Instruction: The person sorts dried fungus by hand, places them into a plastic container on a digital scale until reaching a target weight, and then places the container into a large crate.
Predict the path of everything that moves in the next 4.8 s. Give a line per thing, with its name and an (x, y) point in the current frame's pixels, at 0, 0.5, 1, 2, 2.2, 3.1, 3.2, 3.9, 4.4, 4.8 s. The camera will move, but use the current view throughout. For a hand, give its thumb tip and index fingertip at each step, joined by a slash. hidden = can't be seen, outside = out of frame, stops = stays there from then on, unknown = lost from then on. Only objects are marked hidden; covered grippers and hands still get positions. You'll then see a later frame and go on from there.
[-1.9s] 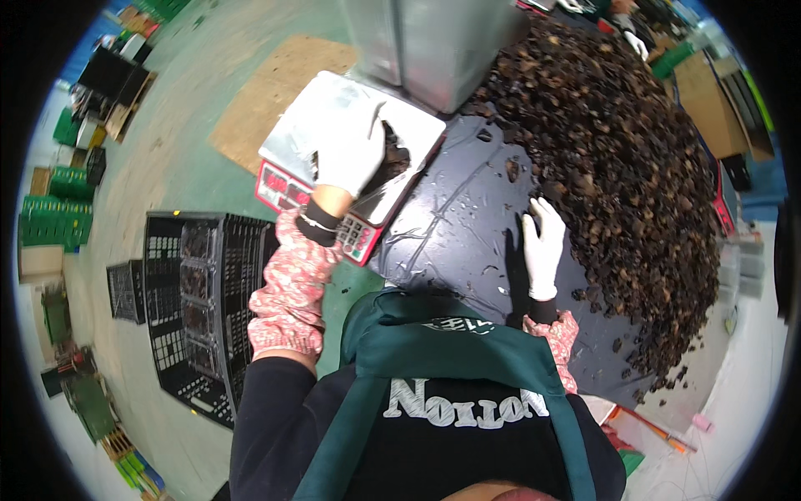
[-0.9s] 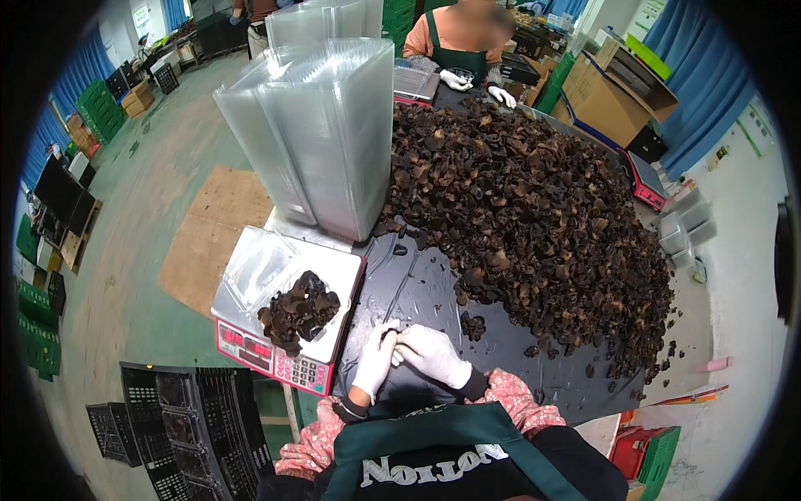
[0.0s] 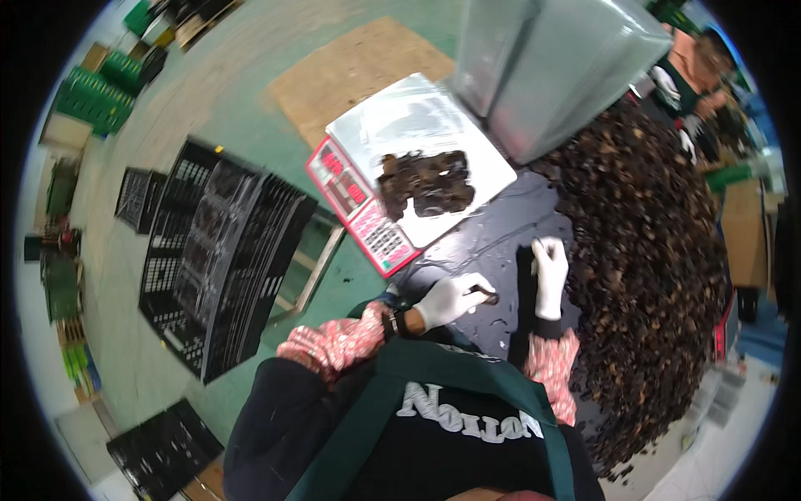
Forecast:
left hand: (484, 296)/(490, 291) (482, 288)/(483, 284) (471, 287)/(475, 286) (485, 289)/(487, 291) (472, 299)/(476, 307) (422, 268)/(430, 266) (421, 263)/(429, 263) (295, 131)/(306, 128) (368, 122)/(347, 100) (384, 187)/(384, 162)
right hand: (533, 243)/(535, 246) (504, 269)/(500, 266) (468, 159)/(472, 147) (515, 288)/(513, 276) (518, 286)/(527, 271) (467, 158)/(470, 146) (472, 151)/(475, 136) (538, 227)/(530, 221) (479, 192)/(477, 188) (489, 193)/(474, 198)

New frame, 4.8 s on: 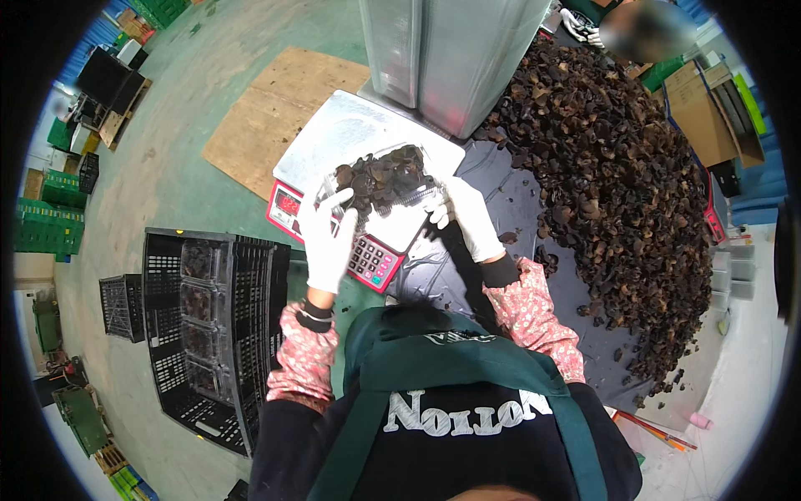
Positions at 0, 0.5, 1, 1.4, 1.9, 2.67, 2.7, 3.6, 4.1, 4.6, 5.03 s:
clear plastic clamshell container: (379, 179) (378, 189) (383, 187) (379, 190) (379, 190) (184, 340) (186, 338) hidden hidden hidden hidden
clear plastic clamshell container: hidden hidden hidden hidden hidden hidden hidden hidden outside outside (368, 154)
left hand: (344, 211)/(335, 188) (344, 225)/(342, 205) (347, 227)/(341, 202) (284, 270)/(292, 256) (344, 299)/(354, 289) (183, 343)/(185, 332) (184, 336)/(186, 327) (224, 87)/(231, 73) outside outside (353, 173)/(339, 181)
right hand: (444, 179)/(431, 189) (439, 192)/(429, 206) (440, 201)/(434, 215) (501, 219)/(484, 230) (453, 130)/(447, 122) (377, 315)/(366, 300) (378, 316)/(368, 300) (495, 282)/(490, 279) (514, 323)/(511, 318) (523, 256)/(531, 239) (494, 231)/(496, 223)

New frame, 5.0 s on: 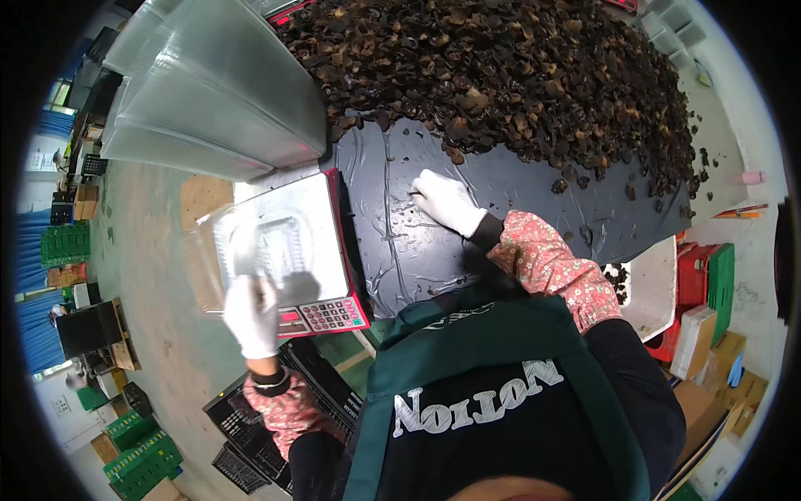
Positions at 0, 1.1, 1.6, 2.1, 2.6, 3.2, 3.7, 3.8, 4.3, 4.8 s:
left hand: (262, 277)/(257, 293) (348, 256)/(341, 251) (436, 74)/(411, 37) (429, 152)/(411, 125) (420, 214)/(413, 195) (404, 224)/(400, 213) (442, 272)/(419, 238) (440, 269)/(426, 242) (424, 234)/(410, 209) (420, 186)/(412, 168)
right hand: (417, 197)/(413, 189) (489, 33)/outside (448, 52)/(441, 16) (451, 148)/(443, 138) (467, 213)/(462, 196) (444, 165)/(442, 134) (391, 179)/(383, 160) (358, 174)/(346, 156) (381, 158)/(372, 152) (433, 191)/(419, 174)

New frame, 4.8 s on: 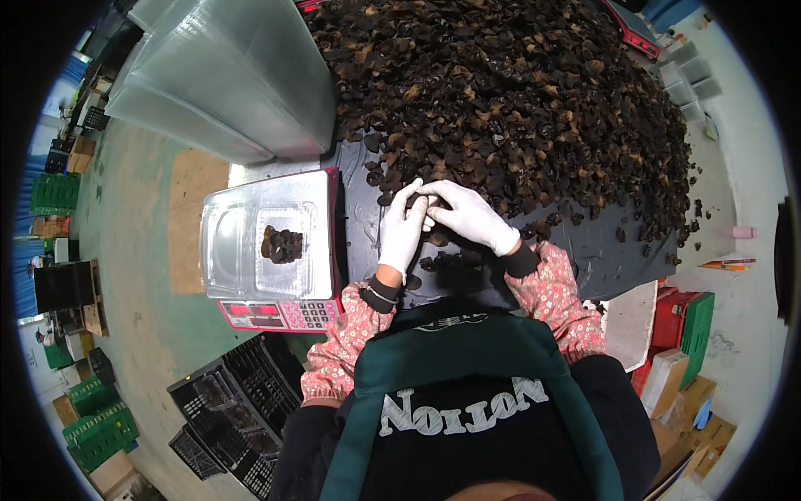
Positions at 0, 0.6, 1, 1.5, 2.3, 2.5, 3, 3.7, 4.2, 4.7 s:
handful of dried fungus: hidden hidden (409, 276) (395, 271) (406, 253) (413, 250) (437, 234) (423, 231) (412, 229) (281, 225)
left hand: (424, 199)/(418, 179) (381, 265)/(392, 258) (416, 286)/(408, 277) (392, 253)/(402, 245) (405, 229)/(413, 228) (418, 234)/(423, 222) (440, 226)/(449, 219) (453, 197)/(446, 189) (409, 206)/(419, 199) (284, 230)/(286, 211)
right hand: (436, 206)/(424, 186) (515, 215)/(512, 203) (480, 263)/(478, 249) (451, 255)/(449, 248) (453, 243)/(454, 228) (461, 240)/(464, 228) (479, 207)/(484, 198) (605, 309)/(616, 305) (489, 238)/(493, 222) (474, 245)/(475, 226)

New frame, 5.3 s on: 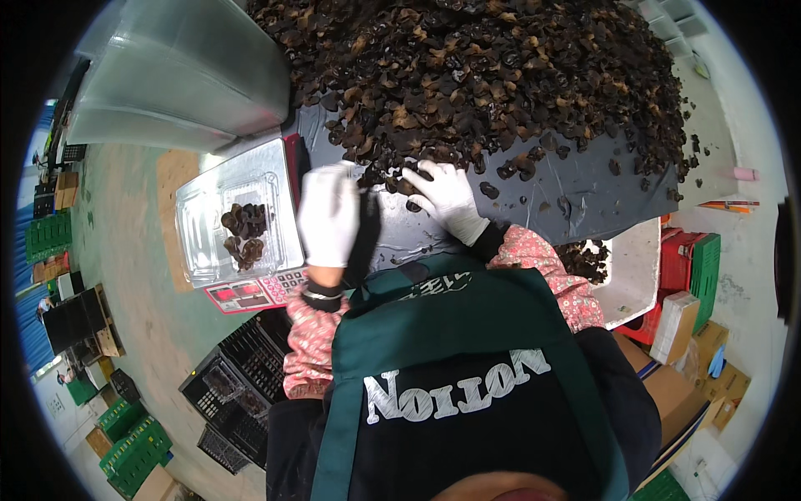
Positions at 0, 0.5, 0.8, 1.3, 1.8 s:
handful of dried fungus: hidden (481, 174) (499, 171) (404, 161) (235, 228)
handful of dried fungus: hidden hidden (414, 169) (290, 196) (224, 240)
left hand: (343, 182)/(343, 171) (420, 189)/(414, 163) (419, 168)/(410, 163) (284, 222)/(278, 218) (229, 254)/(223, 252)
right hand: (415, 198)/(411, 172) (484, 135)/(485, 133) (507, 132)/(496, 130) (369, 122)/(355, 129) (228, 226)/(224, 213)

